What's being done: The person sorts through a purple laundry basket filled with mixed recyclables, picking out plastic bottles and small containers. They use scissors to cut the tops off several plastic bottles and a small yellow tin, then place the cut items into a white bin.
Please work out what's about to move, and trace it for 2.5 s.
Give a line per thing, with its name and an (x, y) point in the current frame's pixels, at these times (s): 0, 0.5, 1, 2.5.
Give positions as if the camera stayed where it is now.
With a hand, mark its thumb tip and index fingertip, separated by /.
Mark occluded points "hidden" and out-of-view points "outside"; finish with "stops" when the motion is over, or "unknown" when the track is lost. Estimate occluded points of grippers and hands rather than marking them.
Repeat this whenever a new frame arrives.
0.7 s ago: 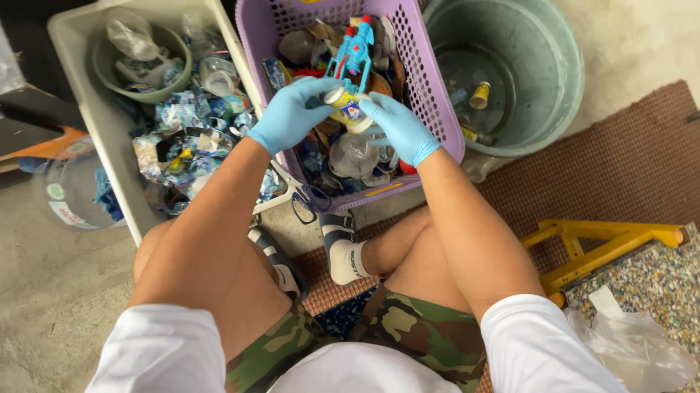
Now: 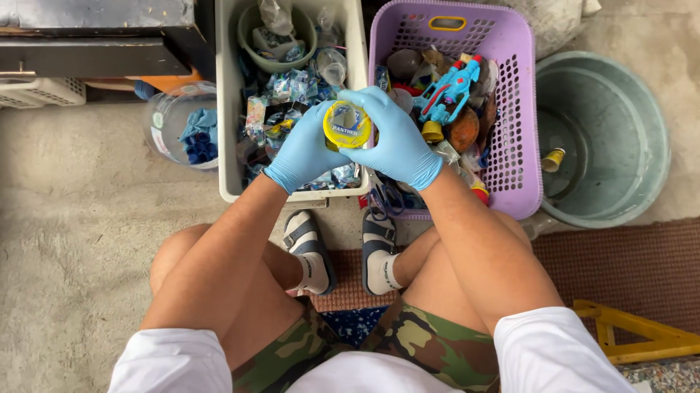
small yellow plastic cup: (348, 124) (370, 123) (376, 120) (325, 82)
dark-handled scissors: (382, 195) (382, 195) (382, 195) (381, 129)
left hand: (365, 152)/(356, 117) (380, 145)/(373, 119) (382, 135)/(369, 95) (342, 95)/(326, 57)
right hand: (339, 149)/(339, 94) (362, 143)/(372, 100) (360, 138)/(381, 103) (388, 136)/(376, 141)

